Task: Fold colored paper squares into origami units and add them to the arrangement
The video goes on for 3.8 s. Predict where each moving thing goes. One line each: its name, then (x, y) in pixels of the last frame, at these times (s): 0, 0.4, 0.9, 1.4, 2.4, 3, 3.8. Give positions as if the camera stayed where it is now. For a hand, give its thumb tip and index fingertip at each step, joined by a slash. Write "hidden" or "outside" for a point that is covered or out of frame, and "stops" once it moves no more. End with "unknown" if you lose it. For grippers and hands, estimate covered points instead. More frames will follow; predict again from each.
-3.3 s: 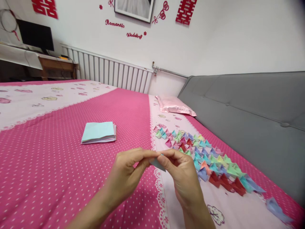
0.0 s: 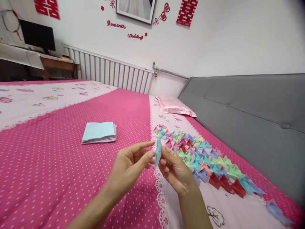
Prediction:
light blue folded origami paper: (159, 152) (156, 155) (153, 157) (148, 158) (155, 159) (159, 158) (156, 158)
left hand: (155, 152)/(156, 142) (155, 154)/(156, 142) (155, 157)/(160, 146) (145, 156)/(156, 147) (152, 160)/(155, 159) (163, 164)/(158, 168) (164, 166)/(154, 167)
right hand: (162, 148)/(160, 151) (158, 150)/(156, 153) (157, 153)/(155, 156) (153, 156)/(155, 145) (154, 161)/(159, 145) (157, 161)/(159, 157) (160, 154)/(158, 153)

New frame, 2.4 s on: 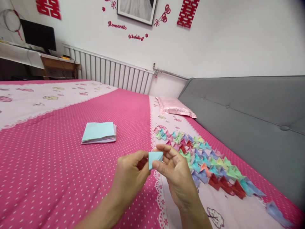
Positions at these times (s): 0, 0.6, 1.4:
left hand: (152, 161)/(156, 160) (163, 165)/(158, 169) (165, 167)/(154, 167)
right hand: (155, 162)/(159, 146) (158, 162)/(159, 158) (160, 155)/(158, 154)

